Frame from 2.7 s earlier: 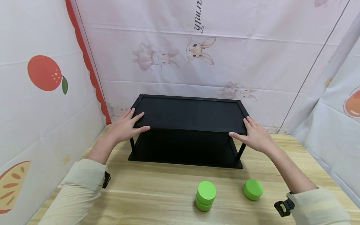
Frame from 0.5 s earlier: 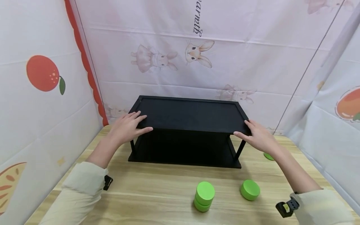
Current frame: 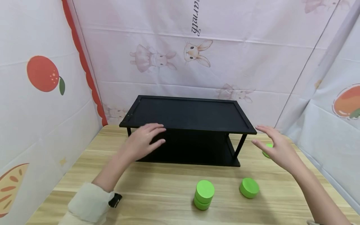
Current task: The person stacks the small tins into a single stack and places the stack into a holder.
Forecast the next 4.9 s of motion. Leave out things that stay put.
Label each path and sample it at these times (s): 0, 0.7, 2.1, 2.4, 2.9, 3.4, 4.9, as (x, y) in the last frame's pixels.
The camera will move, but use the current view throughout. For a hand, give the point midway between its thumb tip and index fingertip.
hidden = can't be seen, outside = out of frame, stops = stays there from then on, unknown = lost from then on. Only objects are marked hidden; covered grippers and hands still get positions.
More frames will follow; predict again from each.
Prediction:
left hand: (163, 136) (195, 178) (199, 193) (199, 194) (201, 194) (200, 195) (202, 189)
right hand: (251, 134) (257, 167) (248, 183) stops

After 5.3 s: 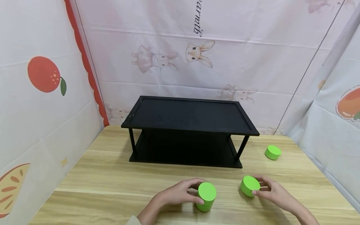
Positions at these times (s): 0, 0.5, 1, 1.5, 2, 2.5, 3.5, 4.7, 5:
small round green tin: (250, 186) (248, 185) (244, 183) (241, 182) (239, 181) (237, 181) (231, 180) (223, 183) (220, 184)
right hand: (249, 183) (247, 182) (244, 180) (240, 179) (238, 179) (235, 179) (228, 178) (221, 181) (219, 181)

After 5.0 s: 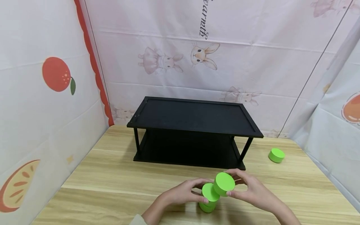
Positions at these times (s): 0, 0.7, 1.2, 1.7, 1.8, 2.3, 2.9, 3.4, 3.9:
small round green tin: (224, 184) (219, 187) (216, 187) (215, 188) (214, 188) stops
right hand: (222, 182) (217, 184) (214, 185) (213, 186) (212, 186) stops

